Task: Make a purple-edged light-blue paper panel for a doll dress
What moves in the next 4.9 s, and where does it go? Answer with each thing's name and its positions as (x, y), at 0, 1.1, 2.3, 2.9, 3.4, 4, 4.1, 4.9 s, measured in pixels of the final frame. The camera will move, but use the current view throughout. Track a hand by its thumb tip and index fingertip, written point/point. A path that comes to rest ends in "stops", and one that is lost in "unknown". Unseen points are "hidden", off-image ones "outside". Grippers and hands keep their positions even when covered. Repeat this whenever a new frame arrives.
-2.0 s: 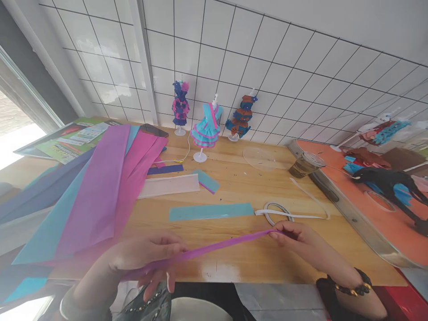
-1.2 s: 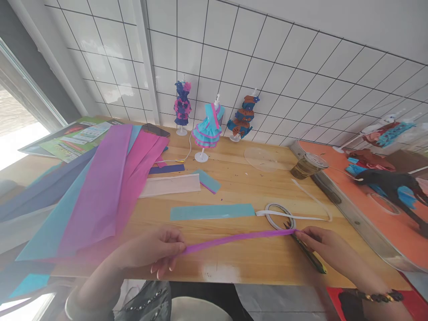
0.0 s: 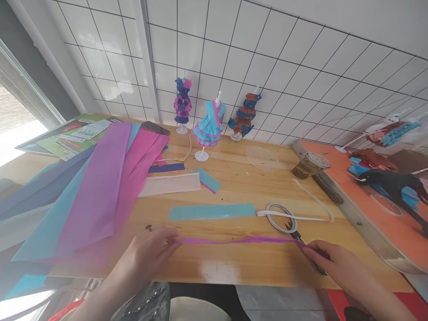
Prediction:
narrow purple paper strip: (235, 241) (241, 230) (241, 233) (238, 230) stops
left hand: (173, 242)/(175, 241) (170, 229)/(165, 240) (170, 220)/(167, 231) (169, 215)/(167, 227) (168, 215)/(165, 227) (168, 215)/(165, 227) (169, 215)/(165, 227) (161, 224)/(166, 221)

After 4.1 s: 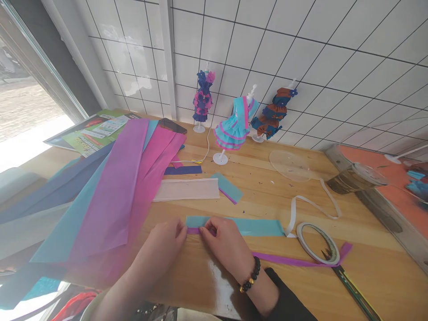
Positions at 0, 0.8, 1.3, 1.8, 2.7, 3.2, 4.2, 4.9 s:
narrow purple paper strip: (266, 257) (265, 258) (267, 258) (276, 258) (264, 246) (265, 242) (263, 236) (262, 236)
left hand: (184, 225)/(180, 239) (176, 235)/(181, 231) (192, 253)/(201, 237) (194, 252)/(200, 240) (192, 252)/(200, 239) (189, 252)/(201, 237) (204, 249)/(206, 237) (202, 248)/(206, 231)
right hand: (204, 228)/(205, 238) (204, 227)/(205, 236) (204, 228)/(204, 236) (210, 220)/(208, 226) (241, 233)/(240, 239) (250, 233)/(251, 243) (256, 230)/(258, 240) (256, 230)/(259, 238)

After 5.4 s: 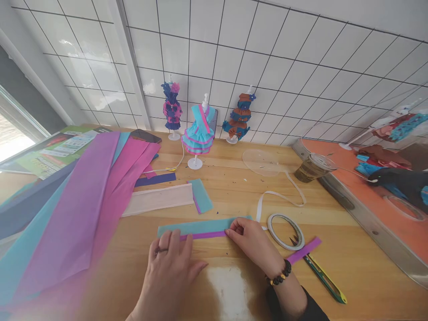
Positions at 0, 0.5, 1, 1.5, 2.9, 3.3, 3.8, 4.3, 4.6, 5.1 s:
narrow purple paper strip: (235, 235) (236, 234) (238, 235) (239, 230) (239, 233) (241, 233) (245, 234) (242, 232) stops
left hand: (198, 256)/(191, 238) (225, 259)/(217, 233) (233, 259)/(225, 233) (233, 260)/(225, 232) (232, 257)/(227, 234) (231, 257)/(228, 235) (231, 233)/(236, 237) (253, 222)/(253, 218) (258, 226)/(259, 226) (267, 218)/(257, 224)
right hand: (229, 230)/(232, 237) (230, 229)/(232, 236) (234, 226)/(231, 230) (248, 210)/(245, 212) (274, 221)/(268, 220) (259, 236)/(257, 241) (263, 235)/(260, 239) (265, 233)/(261, 237) (266, 234)/(261, 239) (264, 229)/(260, 232)

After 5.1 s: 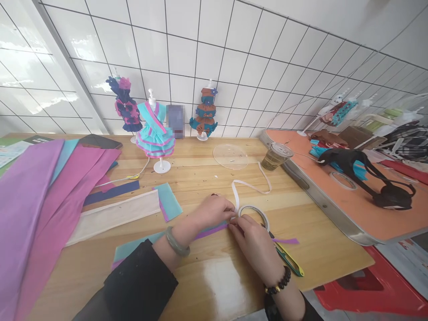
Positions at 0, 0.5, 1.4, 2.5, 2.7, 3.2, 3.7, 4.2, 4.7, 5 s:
left hand: (235, 214)/(227, 221) (233, 212)/(227, 221) (228, 211)/(236, 209) (208, 280)/(200, 239) (197, 283)/(193, 239) (188, 281)/(183, 241) (181, 287)/(173, 243) (141, 295)/(137, 257) (121, 298)/(120, 263) (118, 292)/(116, 262)
right hand: (234, 225)/(231, 229) (235, 223)/(234, 230) (234, 221)/(235, 229) (233, 221)/(235, 228) (233, 221)/(235, 229) (233, 221)/(236, 228) (233, 225)/(232, 219) (224, 250)/(223, 231) stops

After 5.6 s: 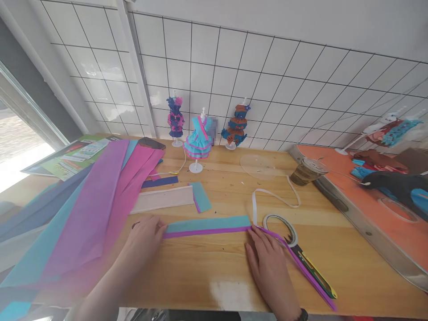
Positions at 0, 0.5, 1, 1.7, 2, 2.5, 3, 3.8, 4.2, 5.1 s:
left hand: (164, 224)/(163, 231) (154, 234)/(157, 237) (156, 236)/(156, 242) (144, 233)/(154, 241) unknown

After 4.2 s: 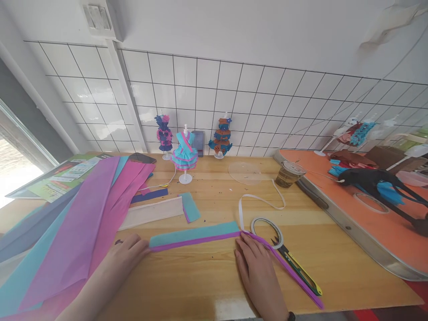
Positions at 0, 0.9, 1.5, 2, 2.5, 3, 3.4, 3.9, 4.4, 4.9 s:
left hand: (140, 252)/(146, 255) (131, 254)/(143, 255) (130, 252)/(143, 255) (136, 252)/(146, 253) (129, 256)/(147, 252) (145, 250)/(148, 256) (144, 248)/(147, 255) (132, 253)/(143, 257) (129, 255)/(141, 257) (140, 248)/(143, 256)

